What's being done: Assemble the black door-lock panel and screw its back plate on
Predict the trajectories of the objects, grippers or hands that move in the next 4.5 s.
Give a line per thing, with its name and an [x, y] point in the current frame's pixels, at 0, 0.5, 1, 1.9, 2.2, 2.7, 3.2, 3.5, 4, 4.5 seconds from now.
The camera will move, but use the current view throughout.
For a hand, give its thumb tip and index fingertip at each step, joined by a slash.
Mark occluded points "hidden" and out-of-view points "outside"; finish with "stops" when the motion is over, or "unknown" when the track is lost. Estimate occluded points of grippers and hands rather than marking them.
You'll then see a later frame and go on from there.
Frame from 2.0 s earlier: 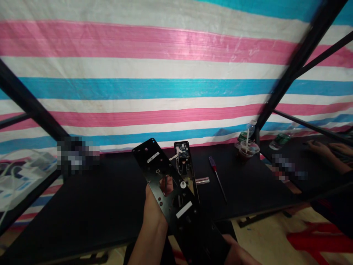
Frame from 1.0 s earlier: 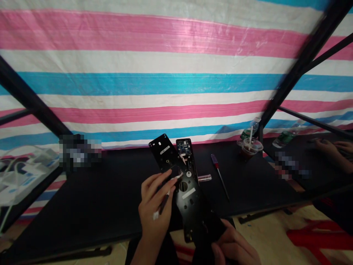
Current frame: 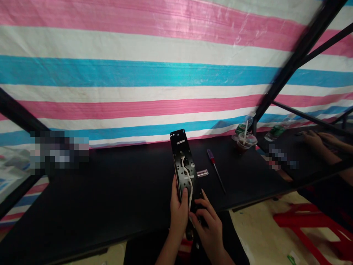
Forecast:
black metal back plate: [186, 177] [187, 181] stops
black door-lock panel with handle: [180, 183] [186, 185] stops
left hand: [184, 186]/[176, 176] [187, 185]/[176, 173] [184, 185]/[175, 173] [186, 189]/[176, 175] [186, 190]/[176, 177] [188, 192]/[176, 178] [184, 190]/[176, 179] [183, 190]/[176, 179] [184, 189]/[176, 179] [160, 187]/[160, 182]
right hand: [194, 213]/[195, 219] [196, 233]/[195, 229] [200, 227]/[192, 224] [198, 228]/[194, 221] [196, 225]/[192, 223] [207, 184]/[204, 179] [185, 150]/[183, 151] [186, 151]/[184, 152] [187, 158]/[188, 157] [215, 171]/[218, 171]

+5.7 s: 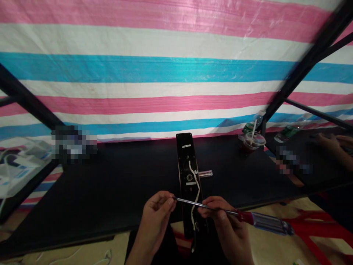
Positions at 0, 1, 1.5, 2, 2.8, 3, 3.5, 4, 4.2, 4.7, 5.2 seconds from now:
screwdriver with purple and red handle: [243, 216] [229, 126] [216, 123] [212, 122] [199, 114] [199, 113] [200, 116] [202, 114] [203, 116] [228, 138] [266, 194]
left hand: [174, 200]/[170, 198] [181, 171]/[176, 163] [185, 177]/[179, 166] [186, 177]/[179, 165] [188, 177]/[181, 165] [188, 177]/[180, 164] [184, 176]/[180, 164] [184, 177]/[179, 165] [184, 177]/[179, 165] [177, 181]/[177, 172] [154, 180]/[155, 179]
right hand: [219, 213]/[211, 208] [215, 127]/[210, 131] [204, 125]/[201, 131] [200, 125]/[199, 130] [190, 122]/[190, 118] [191, 121]/[190, 121] [191, 122]/[194, 127] [192, 122]/[195, 126] [194, 124]/[196, 123] [219, 134]/[212, 134] [252, 186]/[245, 188]

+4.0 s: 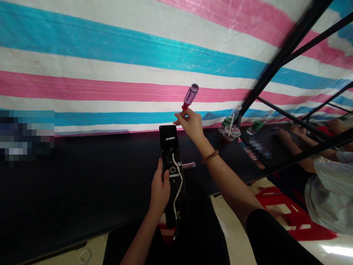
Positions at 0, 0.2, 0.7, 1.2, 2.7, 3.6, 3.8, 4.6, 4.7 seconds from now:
screwdriver with purple and red handle: [185, 106] [186, 108] [210, 130] [240, 178] [218, 192] [226, 194] [228, 195] [219, 175] [210, 171]
left hand: [167, 170]/[162, 158] [167, 170]/[162, 159] [159, 175]/[159, 166] [133, 176]/[134, 175] [164, 199]/[162, 199] [165, 213]/[163, 211] [166, 203]/[164, 203] [161, 182]/[156, 172] [166, 179]/[161, 170]
right hand: [175, 114]/[179, 118] [177, 116]/[179, 115] [201, 126]/[195, 127] [229, 173]/[223, 175] [201, 191]/[195, 194] unknown

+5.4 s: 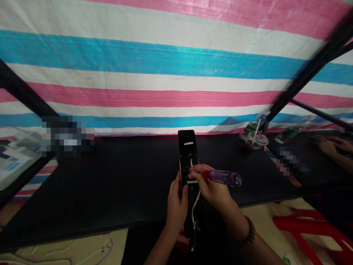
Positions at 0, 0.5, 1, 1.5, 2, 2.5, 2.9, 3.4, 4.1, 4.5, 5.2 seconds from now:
screwdriver with purple and red handle: [208, 174] [211, 179] [211, 184] [211, 186] [212, 184] [211, 184] [216, 181] [216, 182] [231, 181] [231, 181] [230, 184]
left hand: [185, 185]/[181, 172] [185, 185]/[181, 172] [186, 185]/[181, 172] [186, 185]/[181, 173] [186, 186]/[181, 173] [186, 186]/[181, 173] [186, 186]/[181, 173] [186, 186]/[181, 173] [182, 179]/[185, 177] [183, 179]/[187, 177] [185, 181]/[189, 178]
right hand: [193, 174]/[189, 178] [195, 176]/[190, 178] [195, 179]/[190, 179] [194, 181]/[189, 181] [195, 179]/[190, 180] [194, 179]/[189, 181] [197, 178]/[193, 180] [198, 177]/[193, 180] [211, 178]/[202, 185] [209, 180]/[201, 185] [208, 182]/[201, 187]

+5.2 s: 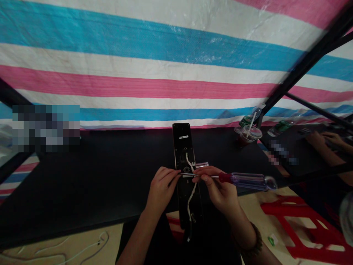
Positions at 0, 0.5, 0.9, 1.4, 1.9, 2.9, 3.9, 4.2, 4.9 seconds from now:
screwdriver with purple and red handle: [225, 177] [217, 178] [218, 176] [210, 174] [199, 167] [197, 160] [190, 164] [187, 162] [191, 157]
left hand: [180, 175]/[184, 172] [183, 176]/[186, 174] [179, 170]/[182, 167] [175, 171]/[175, 164] stops
right hand: [203, 176]/[196, 181] [196, 179]/[190, 181] [195, 175]/[190, 177] [191, 171]/[187, 173] [184, 168]/[180, 169] [183, 165]/[179, 167] [180, 168]/[176, 171] [178, 165]/[176, 169] [179, 163]/[177, 167]

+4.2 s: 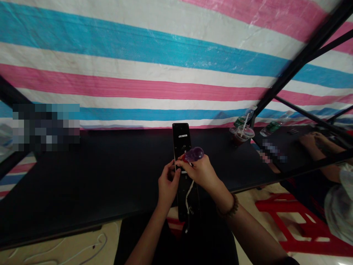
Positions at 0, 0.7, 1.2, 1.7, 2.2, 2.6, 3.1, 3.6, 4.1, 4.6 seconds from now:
screwdriver with purple and red handle: [186, 158] [190, 153] [195, 155] [192, 155] [194, 155] [194, 155] [197, 156] [220, 153] [202, 156] [202, 156]
left hand: [179, 169]/[175, 162] [180, 171]/[176, 163] [180, 171]/[176, 162] [181, 172]/[175, 162] [181, 171]/[175, 161] [180, 171]/[175, 162] [180, 171]/[175, 163] [179, 170]/[175, 162] [177, 162]/[176, 162] [176, 164]/[178, 162]
right hand: [178, 161]/[176, 165] [179, 159]/[177, 163] [182, 159]/[177, 162] [181, 160]/[177, 160] [183, 159]/[179, 161] [183, 161]/[178, 162] [183, 159]/[181, 161] [219, 150]/[214, 155] [205, 160]/[203, 162] [204, 162]/[203, 162]

